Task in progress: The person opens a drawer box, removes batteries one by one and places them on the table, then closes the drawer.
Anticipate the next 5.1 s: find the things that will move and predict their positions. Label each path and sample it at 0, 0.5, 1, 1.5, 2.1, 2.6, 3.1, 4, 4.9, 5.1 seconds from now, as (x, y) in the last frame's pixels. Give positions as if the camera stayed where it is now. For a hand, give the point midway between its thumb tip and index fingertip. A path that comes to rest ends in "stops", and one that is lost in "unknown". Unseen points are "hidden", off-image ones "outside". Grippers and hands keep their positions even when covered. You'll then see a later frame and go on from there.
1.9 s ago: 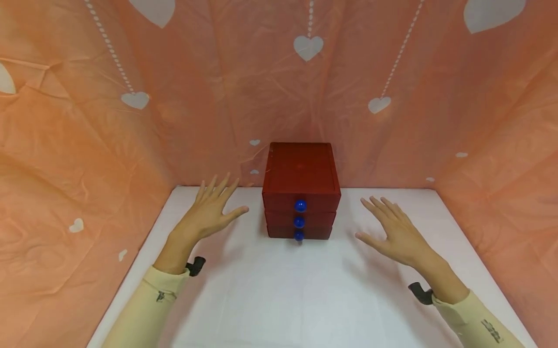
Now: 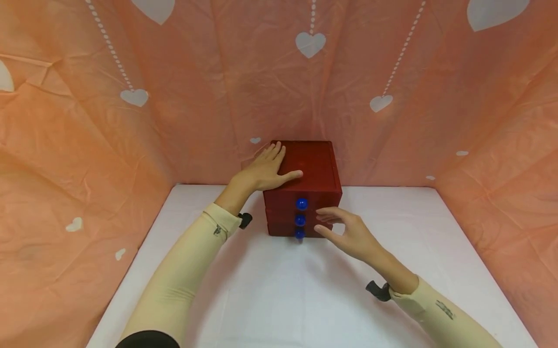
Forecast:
red drawer with blue knob: (303, 201) (303, 201) (303, 201) (303, 201) (302, 202) (302, 204) (302, 207) (303, 214) (303, 220) (303, 220)
right hand: (312, 223) (305, 219) (302, 215) (298, 211) (296, 208) (294, 211) (295, 217) (296, 228) (297, 239) (297, 241)

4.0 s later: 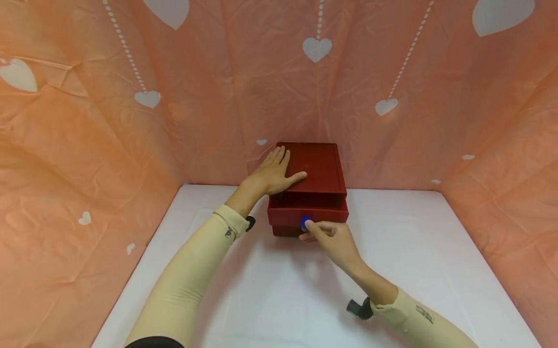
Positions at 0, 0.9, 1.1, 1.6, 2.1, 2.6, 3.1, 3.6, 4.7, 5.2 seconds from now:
red drawer with blue knob: (308, 214) (308, 219) (308, 220) (308, 223) (307, 227) (307, 230) (307, 232) (308, 234) (307, 237) (307, 239)
right hand: (300, 228) (301, 239) (301, 240) (301, 246) (300, 254) (300, 262) (300, 265) (301, 269) (301, 275) (302, 282)

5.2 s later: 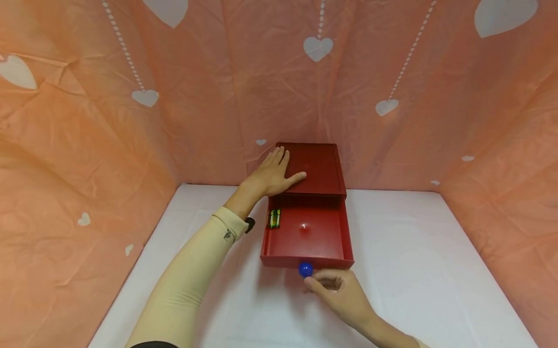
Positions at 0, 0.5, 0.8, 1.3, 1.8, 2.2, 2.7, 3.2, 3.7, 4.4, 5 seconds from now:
right hand: (302, 284) (312, 287) (314, 280) (313, 250) (300, 227) (291, 219) (283, 216) (279, 217) (278, 219) stops

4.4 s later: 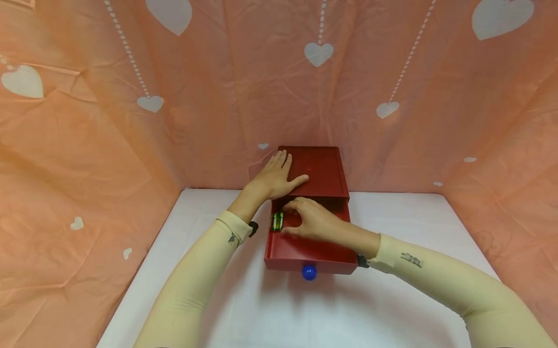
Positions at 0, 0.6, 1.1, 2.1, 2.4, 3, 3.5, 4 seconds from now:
green and black battery: (281, 221) (280, 221) (282, 221) (286, 221) (288, 221) (301, 217) (316, 214) (325, 212)
right hand: (280, 222) (279, 222) (280, 223) (283, 222) (286, 223) (298, 220) (313, 218) (323, 215)

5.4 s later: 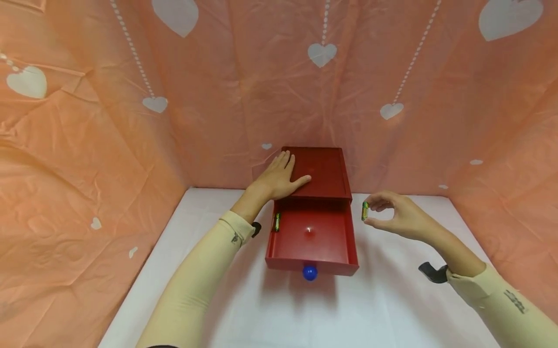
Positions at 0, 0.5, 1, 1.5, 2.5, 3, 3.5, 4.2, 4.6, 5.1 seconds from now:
green and black battery: (364, 212) (368, 222) (366, 229) (365, 232) (368, 234) stops
right hand: (363, 215) (365, 224) (364, 231) (363, 235) (365, 237) (365, 237) (365, 238) (364, 229) (367, 221) (367, 213)

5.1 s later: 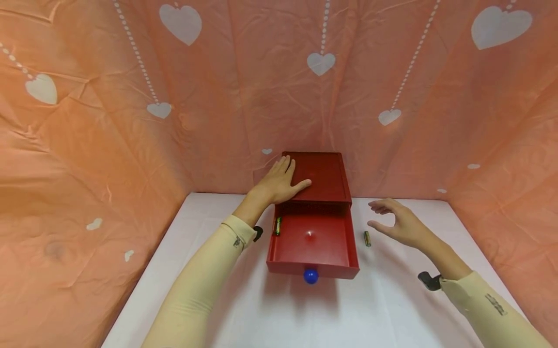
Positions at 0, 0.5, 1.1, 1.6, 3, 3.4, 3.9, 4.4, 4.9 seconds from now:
right hand: (366, 216) (365, 210) (354, 205) (340, 207) (297, 222) (290, 223) (284, 225) (282, 228) (280, 228)

